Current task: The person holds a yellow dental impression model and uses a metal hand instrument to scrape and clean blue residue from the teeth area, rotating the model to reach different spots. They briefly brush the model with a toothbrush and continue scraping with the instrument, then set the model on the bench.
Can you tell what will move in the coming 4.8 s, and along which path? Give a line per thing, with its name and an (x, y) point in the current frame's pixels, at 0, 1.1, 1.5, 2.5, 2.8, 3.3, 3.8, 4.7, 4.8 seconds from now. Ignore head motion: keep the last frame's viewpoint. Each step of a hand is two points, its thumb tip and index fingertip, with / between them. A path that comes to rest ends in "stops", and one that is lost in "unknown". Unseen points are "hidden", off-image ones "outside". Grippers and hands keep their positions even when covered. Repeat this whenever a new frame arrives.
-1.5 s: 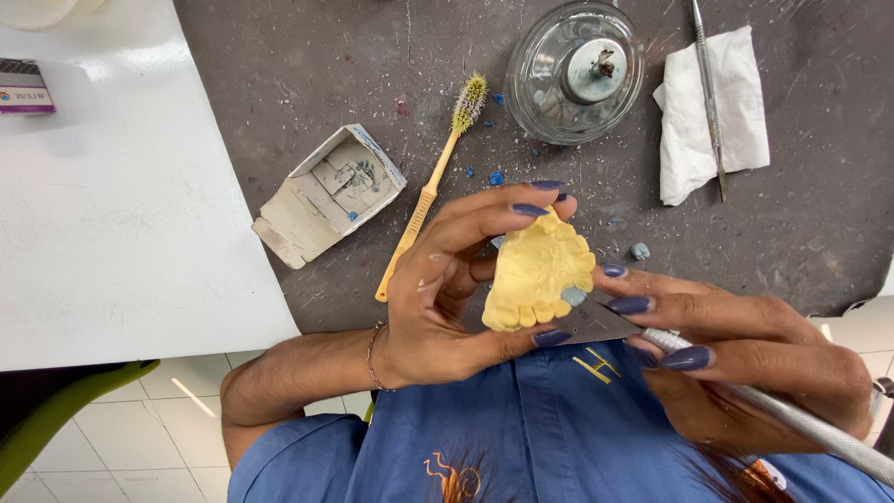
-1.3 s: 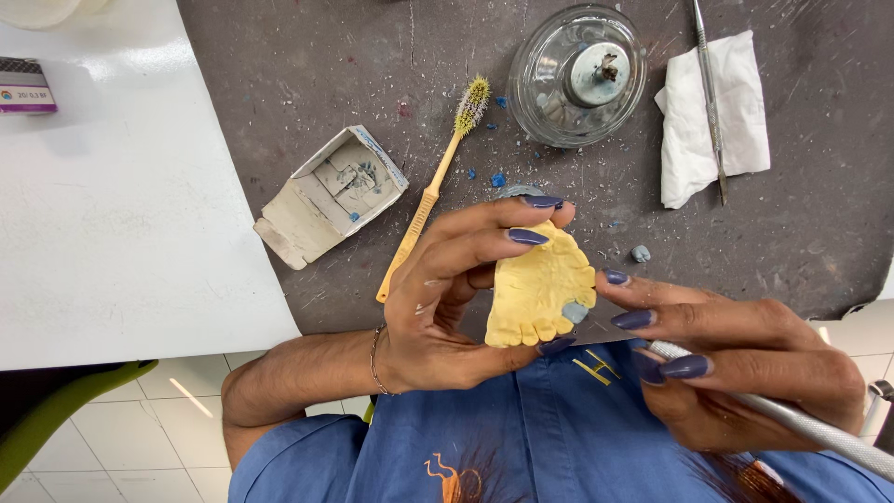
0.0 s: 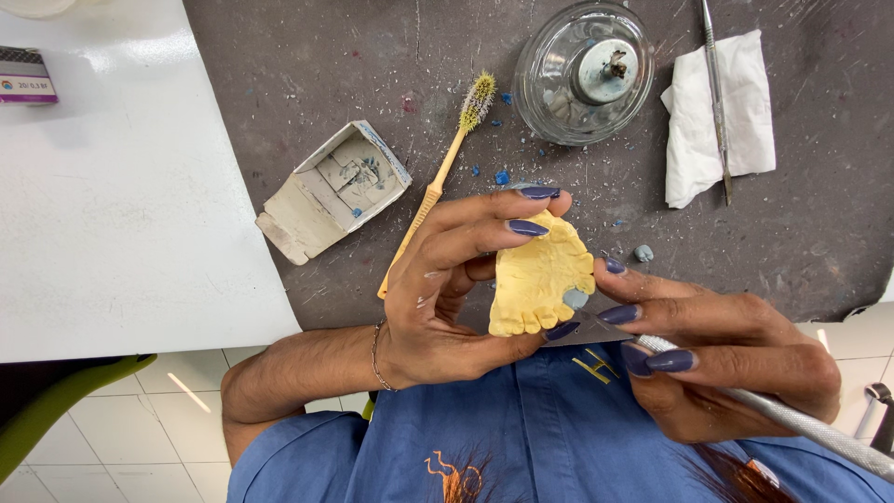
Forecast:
metal scalpel with knurled handle: (747, 398) (737, 392) (742, 389) (748, 386) (744, 385) (742, 385) (741, 377) (739, 378) (739, 371)
left hand: (550, 329)/(517, 243) (546, 324)/(514, 229) (549, 325)/(512, 232) (550, 328)/(516, 307) (552, 324)/(514, 306) (554, 327)/(512, 300) (556, 328)/(510, 299) (548, 321)/(506, 305) (539, 322)/(507, 310)
right hand: (631, 382)/(675, 347) (625, 373)/(679, 333) (634, 374)/(697, 337) (636, 367)/(704, 344) (630, 374)/(697, 346) (619, 364)/(689, 337) (617, 354)/(687, 336) (628, 356)/(688, 344) (633, 340)/(703, 335)

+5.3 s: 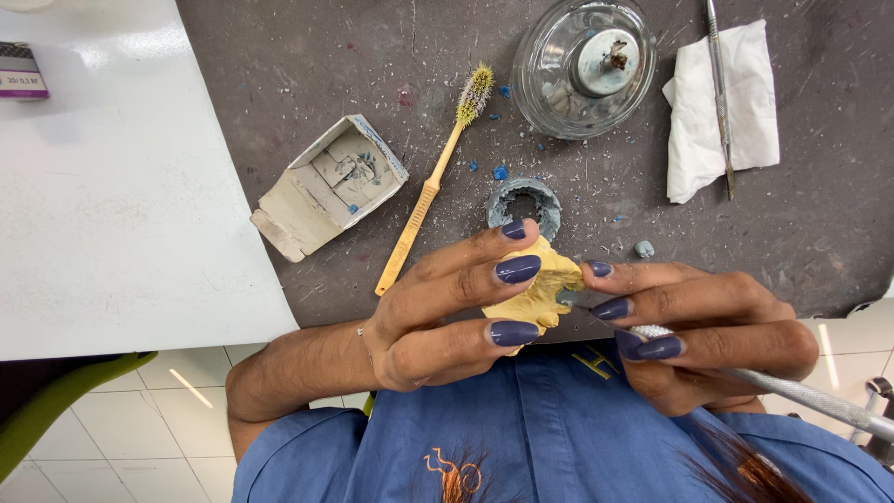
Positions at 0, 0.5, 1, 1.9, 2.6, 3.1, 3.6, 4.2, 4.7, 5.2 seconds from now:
yellow dental model with gray-blue wax tooth: (538, 289) (539, 287) (551, 260) (548, 250) (545, 245) (545, 247) (541, 244) (537, 238) (539, 236) (546, 249)
metal scalpel with knurled handle: (738, 373) (747, 346) (777, 339) (683, 390) (681, 383) (703, 378) (696, 378) (718, 374) (731, 366) (707, 366)
left hand: (537, 322)/(504, 319) (552, 336)/(513, 266) (540, 300)/(559, 214) (550, 304)/(562, 209) (552, 300)/(557, 206) (553, 301)/(555, 208) (552, 295)/(554, 205) (554, 290)/(554, 206) (552, 288)/(554, 209) (553, 295)/(563, 210)
right hand: (623, 347)/(690, 339) (666, 310)/(728, 298) (713, 326)/(748, 289) (582, 326)/(626, 312) (582, 321)/(626, 305) (608, 315)/(668, 304) (598, 316)/(646, 301) (613, 308)/(670, 299) (620, 296)/(678, 283) (608, 308)/(666, 295)

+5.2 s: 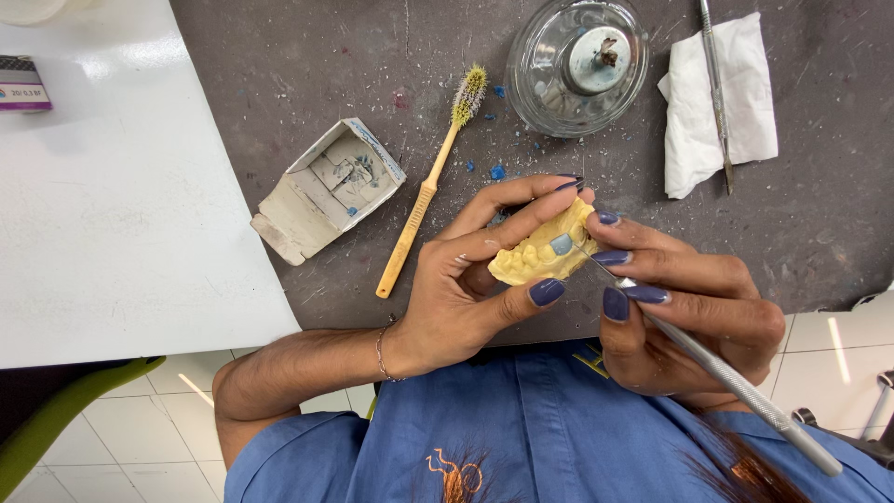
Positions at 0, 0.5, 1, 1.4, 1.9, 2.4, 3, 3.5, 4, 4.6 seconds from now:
yellow dental model with gray-blue wax tooth: (546, 247) (543, 247) (543, 245) (541, 246) (544, 249) (550, 280) (552, 290) (552, 321) (549, 316) (536, 285)
metal scalpel with knurled handle: (710, 362) (705, 368) (704, 369) (694, 374) (718, 354) (810, 348) (764, 403) (764, 409) (756, 404) (735, 392)
left hand: (554, 293)/(562, 209) (553, 294)/(558, 209) (556, 294)/(558, 209) (554, 296)/(557, 210) (551, 297)/(556, 206) (549, 329)/(568, 245) (559, 350)/(538, 236) (549, 345)/(538, 307) (552, 335)/(537, 298) (545, 332)/(519, 240)
right hand: (609, 305)/(667, 291) (601, 302)/(661, 292) (601, 302)/(658, 290) (583, 314)/(629, 294) (611, 290)/(673, 278) (769, 347)/(802, 281) (698, 388)/(730, 364) (664, 400)/(736, 378) (646, 373)/(731, 361) (625, 385)/(694, 352)

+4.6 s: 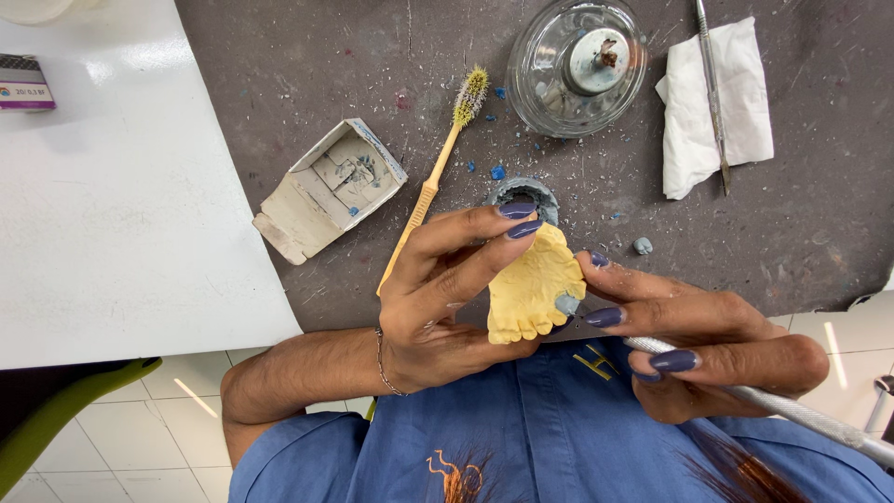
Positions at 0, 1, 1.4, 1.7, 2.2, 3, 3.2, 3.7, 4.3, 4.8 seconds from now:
yellow dental model with gray-blue wax tooth: (535, 286) (531, 277) (531, 269) (531, 263) (534, 263) (404, 251) (417, 257) (479, 263) (509, 262) (513, 274)
metal scalpel with knurled handle: (733, 390) (731, 372) (723, 373) (721, 356) (734, 344) (598, 177) stops
yellow toothbrush: (430, 183) (430, 183) (430, 183) (430, 183) (430, 183) (436, 147) (438, 164) (595, 293) (587, 287) (601, 264)
left hand: (544, 333)/(519, 241) (544, 323)/(518, 225) (554, 314)/(532, 213) (555, 316)/(540, 226) (551, 317)/(537, 224) (344, 245)/(395, 186) (371, 249)/(413, 185) (450, 255)/(481, 211) (487, 249)/(510, 211) (488, 254)/(526, 210)
right hand: (624, 387)/(693, 353) (611, 364)/(683, 342) (624, 359)/(692, 335) (622, 318)/(701, 306) (652, 291)/(720, 280) (429, 282)/(418, 259) (445, 276)/(430, 256) (610, 308)/(602, 260) (604, 306)/(595, 278) (620, 294)/(612, 263)

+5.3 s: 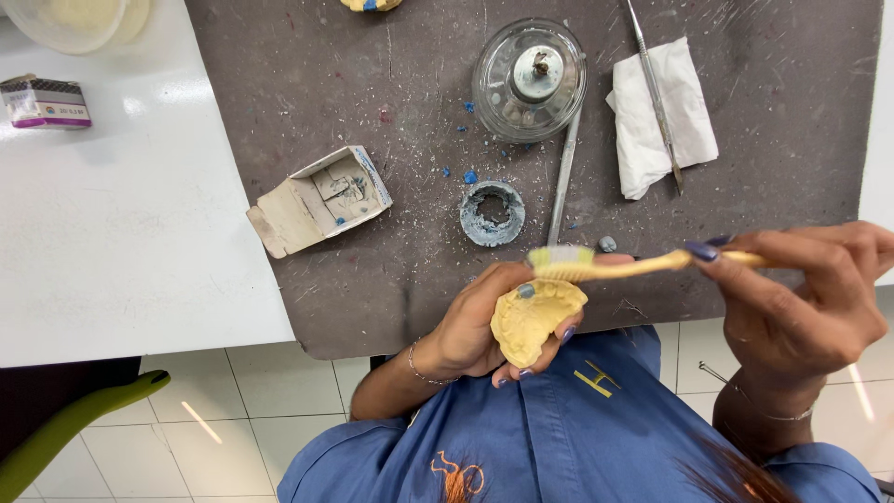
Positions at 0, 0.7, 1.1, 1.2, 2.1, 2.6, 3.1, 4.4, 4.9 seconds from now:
yellow dental model with gray-blue wax tooth: (535, 319) (535, 325) (533, 318) (532, 316) (532, 253) (553, 245) (539, 239) (537, 268) (547, 266)
yellow toothbrush: (664, 261) (663, 267) (660, 250) (709, 230) (706, 214) (738, 227) (710, 253) (691, 313) (715, 286)
left hand: (536, 257)/(616, 259) (542, 266)/(624, 290) (541, 264)/(622, 280) (536, 262)/(616, 276) (536, 291)/(528, 216) (540, 287)/(471, 183) (545, 285)/(524, 217) (552, 301)/(538, 252) (553, 302)/(529, 239)
right hand: (693, 275)/(699, 280) (709, 270)/(690, 266) (686, 282)/(692, 274) (687, 278)/(699, 268) (669, 263)/(662, 223) (587, 288)/(596, 265) (587, 303)/(580, 271) (575, 279)/(579, 245) (579, 275)/(587, 239)

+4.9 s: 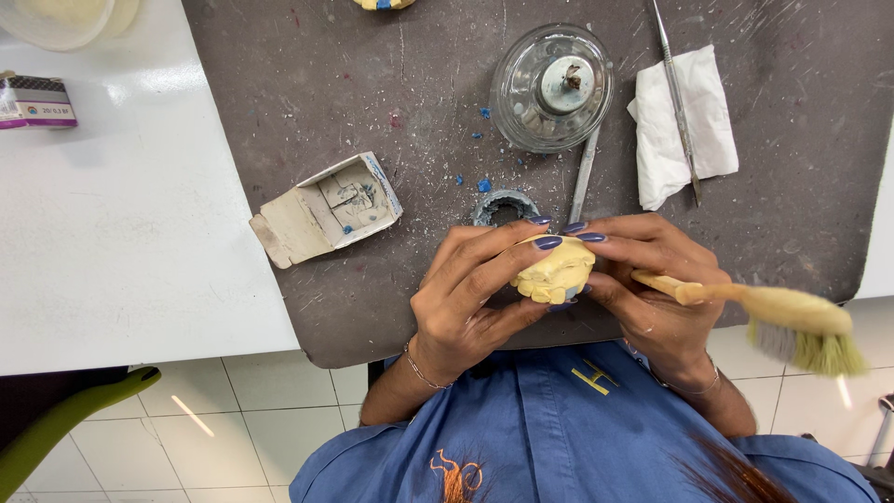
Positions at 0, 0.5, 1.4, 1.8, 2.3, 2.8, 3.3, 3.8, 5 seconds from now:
yellow dental model with gray-blue wax tooth: (553, 270) (543, 285) (553, 291) (551, 290) (527, 280) (519, 262) (527, 252) (533, 244) (526, 215)
yellow toothbrush: (724, 293) (696, 299) (724, 344) (707, 315) (649, 262) (721, 89) (723, 49) stops
thin double-ended metal wax carver: (676, 99) (676, 99) (676, 99) (676, 99) (676, 99) (676, 99) (676, 99) (866, 114) (732, 135)
left hand: (560, 307)/(538, 245) (564, 328)/(538, 275) (568, 318)/(540, 264) (561, 316)/(534, 267) (539, 304)/(509, 260) (527, 287)/(495, 242) (536, 277)/(505, 234) (534, 269)/(509, 228) (519, 255)/(529, 208)
right hand: (583, 277)/(593, 242) (578, 286)/(577, 252) (582, 301)/(592, 266) (582, 294)/(588, 260) (678, 263)/(676, 238) (747, 182)/(758, 151) (678, 159)/(695, 115) (759, 149)/(773, 135) (681, 145)/(670, 118)

